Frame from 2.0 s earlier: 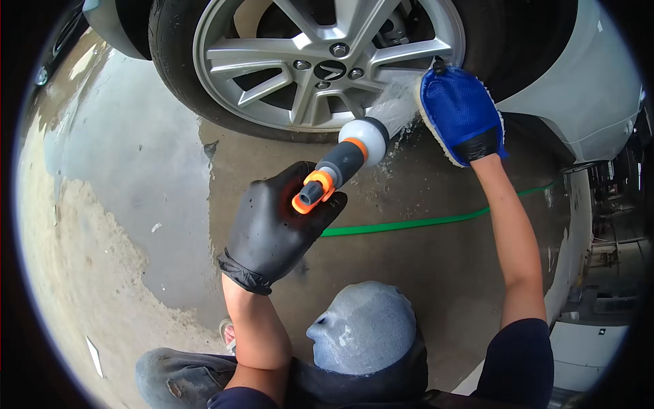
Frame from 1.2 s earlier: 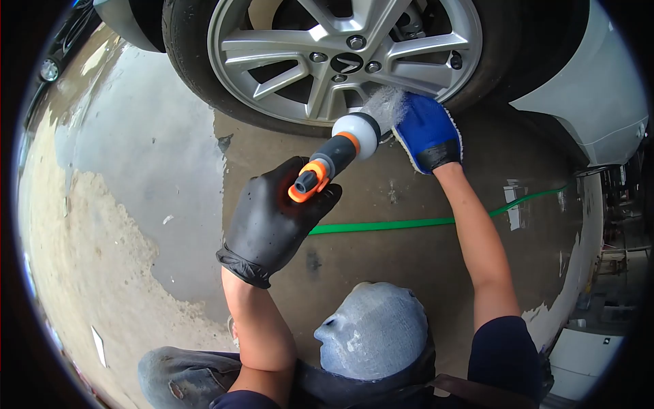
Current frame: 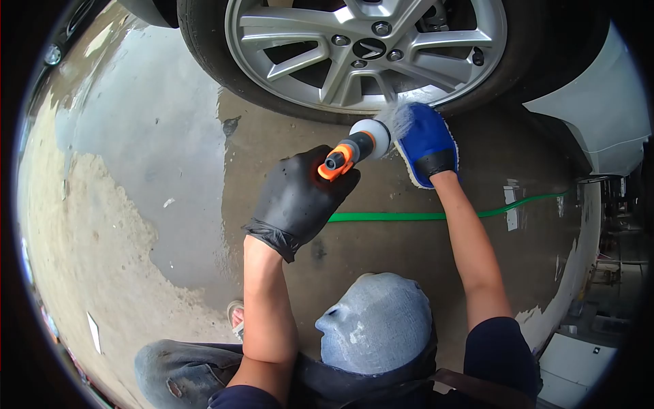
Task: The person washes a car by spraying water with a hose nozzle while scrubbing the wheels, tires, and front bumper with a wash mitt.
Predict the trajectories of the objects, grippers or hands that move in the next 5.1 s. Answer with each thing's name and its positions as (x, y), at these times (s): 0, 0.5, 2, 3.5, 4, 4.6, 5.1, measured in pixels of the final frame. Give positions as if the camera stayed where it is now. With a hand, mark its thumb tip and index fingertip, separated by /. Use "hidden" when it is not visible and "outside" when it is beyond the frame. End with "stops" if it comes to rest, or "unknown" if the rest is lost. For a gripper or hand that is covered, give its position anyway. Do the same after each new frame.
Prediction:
grey and orange hose spray nozzle: (355, 149) (333, 144) (310, 133) (326, 135) (350, 137) (318, 127) (325, 133)
blue and cream wash mitt: (425, 142) (404, 144) (381, 109) (391, 116) (422, 109) (437, 125) (418, 109)
left hand: (351, 175)/(337, 169) (330, 170)/(315, 166) (312, 160)/(302, 161) (318, 173)/(310, 165) (348, 170)/(331, 163) (321, 162)/(309, 158) (317, 173)/(312, 163)
right hand: (407, 120)/(409, 113) (388, 118)/(388, 120) (374, 79)/(376, 78) (394, 88)/(402, 82) (434, 77)/(420, 62) (435, 92)/(442, 79) (401, 80)/(404, 75)

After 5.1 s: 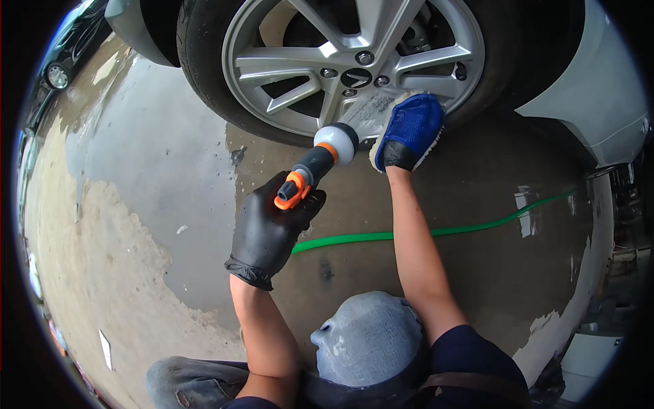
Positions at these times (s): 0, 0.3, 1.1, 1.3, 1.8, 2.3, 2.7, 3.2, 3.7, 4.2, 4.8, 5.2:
grey and orange hose spray nozzle: (317, 164) (325, 162) (326, 157) (318, 153) (313, 153) (282, 151) (269, 150) (259, 151) (204, 150) (197, 157) (192, 151) (170, 160)
blue and cream wash mitt: (410, 130) (400, 121) (441, 119) (431, 97) (450, 102) (383, 136) (352, 114) (377, 58) (260, 87) (285, 86) (268, 121) (237, 76)
left hand: (312, 200)/(308, 191) (317, 196)/(315, 187) (324, 192)/(319, 185) (322, 188)/(315, 182) (314, 190)/(310, 182) (289, 185)/(288, 178) (274, 187)/(273, 177) (268, 180)/(267, 177) (215, 175)/(217, 166) (208, 184)/(213, 176) (201, 179)/(206, 169) (182, 183)/(188, 171)
right hand: (392, 103)/(394, 98) (369, 101)/(380, 80) (421, 94)/(423, 83) (449, 64)/(430, 53) (417, 83)/(421, 65) (360, 112)/(365, 92) (325, 93)/(332, 80) (333, 61)/(352, 27) (244, 82)/(243, 69) (259, 87)/(254, 71) (238, 109)/(232, 85) (212, 73)/(231, 33)

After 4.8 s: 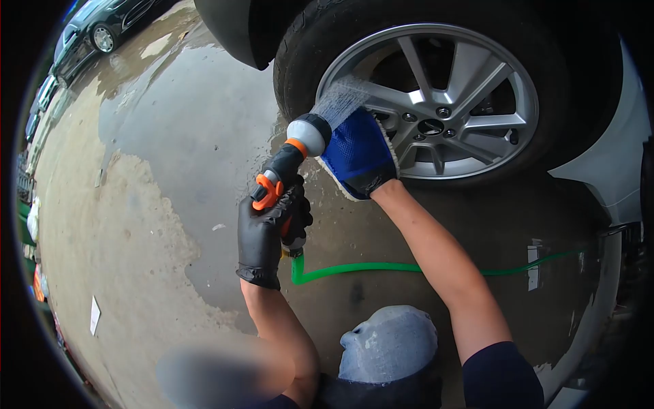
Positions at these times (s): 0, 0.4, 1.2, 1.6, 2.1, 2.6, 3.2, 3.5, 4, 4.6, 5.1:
grey and orange hose spray nozzle: (288, 161) (258, 163) (245, 160) (320, 136) (304, 142) (287, 148) (278, 167) (276, 165) (270, 161) (288, 178) (259, 174)
blue and cream wash mitt: (358, 150) (338, 101) (416, 89) (444, 118) (465, 128) (422, 118) (386, 151) (395, 147) (378, 150) (341, 166) (337, 168)
left hand: (296, 190)/(295, 180) (271, 189)/(272, 178) (251, 182)/(257, 177) (319, 171)/(322, 157) (304, 171)/(308, 161) (290, 177)/(291, 173) (286, 188)/(286, 189) (283, 183)/(286, 186) (280, 183)/(280, 186) (292, 197)/(291, 200) (268, 191)/(269, 195)
right hand: (331, 131)/(329, 107) (313, 90)/(339, 58) (395, 100)/(385, 72) (407, 108)/(399, 99) (435, 125)/(430, 102) (393, 111)/(390, 82) (365, 144)/(351, 134) (363, 141)/(363, 135) (352, 141)/(349, 129) (322, 151)/(324, 141) (317, 164)/(322, 144)

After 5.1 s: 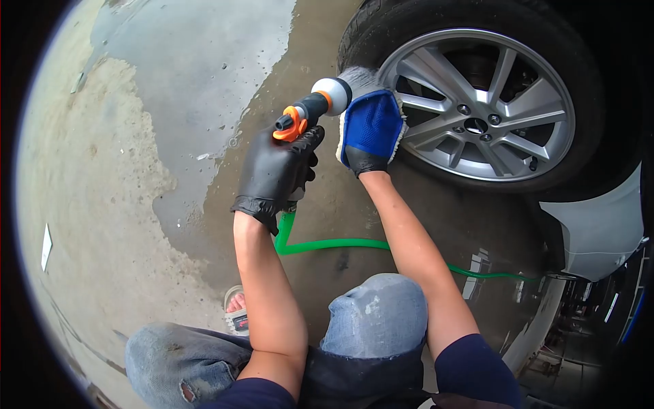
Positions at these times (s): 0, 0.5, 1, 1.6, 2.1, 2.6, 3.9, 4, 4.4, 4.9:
grey and orange hose spray nozzle: (312, 108) (327, 108) (354, 130) (351, 137) (355, 139) (362, 141) (401, 145) (400, 143) (397, 141) (407, 147)
blue and cream wash mitt: (371, 129) (381, 159) (408, 182) (388, 145) (389, 138) (447, 149) (459, 146) (455, 148) (444, 128) (413, 163)
left hand: (321, 132)/(313, 137) (333, 131)/(322, 137) (358, 152)/(345, 155) (352, 161)/(341, 164) (358, 162)/(346, 162) (364, 163)/(352, 165) (404, 173)/(390, 167) (404, 173)/(390, 167) (401, 170)/(387, 165) (410, 177)/(395, 168)
right hand: (351, 117)/(364, 99) (371, 139)/(376, 132) (402, 161)/(402, 160) (374, 131)/(385, 123) (385, 110)/(397, 108) (423, 137)/(417, 120) (438, 131)/(446, 119) (433, 131)/(443, 117) (423, 122)/(432, 98) (403, 137)/(417, 119)

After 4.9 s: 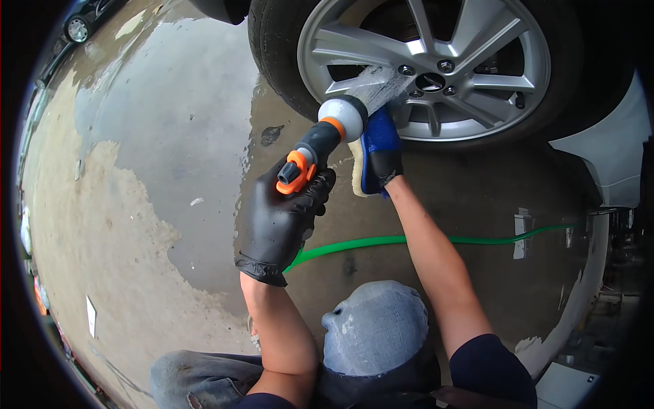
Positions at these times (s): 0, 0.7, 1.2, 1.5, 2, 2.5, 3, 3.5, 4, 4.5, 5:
grey and orange hose spray nozzle: (321, 142) (271, 132) (282, 130) (330, 138) (333, 138) (350, 145) (302, 140) (371, 164) (401, 174) (407, 173) (386, 174)
blue and cream wash mitt: (376, 148) (404, 89) (429, 110) (427, 135) (415, 136) (429, 107) (419, 132) (427, 139) (456, 151) (469, 145) (471, 180)
left hand: (329, 173)/(320, 168) (286, 167)/(281, 156) (292, 169)/(289, 150) (335, 182)/(333, 166) (341, 186)/(331, 157) (360, 193)/(351, 166) (309, 195)/(289, 160) (376, 202)/(364, 187) (399, 201)/(384, 196) (407, 204)/(390, 197) (385, 200)/(368, 196)
right hand: (355, 125)/(364, 101) (365, 74)/(374, 45) (405, 91)/(409, 80) (406, 123)/(414, 103) (392, 122)/(399, 101) (401, 80)/(404, 64) (398, 119)/(397, 112) (415, 120)/(423, 106) (447, 120)/(448, 105) (442, 111)/(445, 91) (451, 159)/(451, 152)

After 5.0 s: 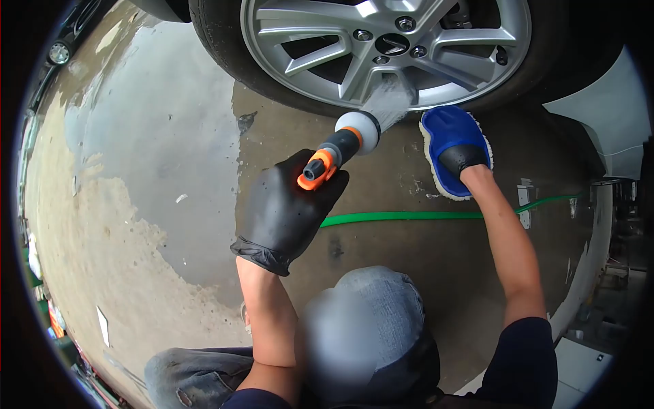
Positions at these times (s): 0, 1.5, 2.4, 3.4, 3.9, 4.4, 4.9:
grey and orange hose spray nozzle: (340, 148) (296, 137) (292, 132) (320, 142) (323, 135) (302, 133) (308, 122)
blue and cream wash mitt: (456, 149) (357, 141) (352, 137) (374, 119) (372, 112) (395, 128) (417, 117)
left hand: (340, 176)/(325, 174) (304, 164)/(294, 165) (297, 162)/(293, 160) (324, 166)/(312, 168) (327, 163)/(321, 161) (309, 161)/(303, 158) (311, 154)/(298, 157)
right hand: (431, 127)/(431, 120) (339, 122)/(343, 115) (336, 123)/(337, 117) (365, 90)/(369, 80) (381, 79)/(377, 72) (387, 106)/(391, 84) (396, 100)/(389, 89)

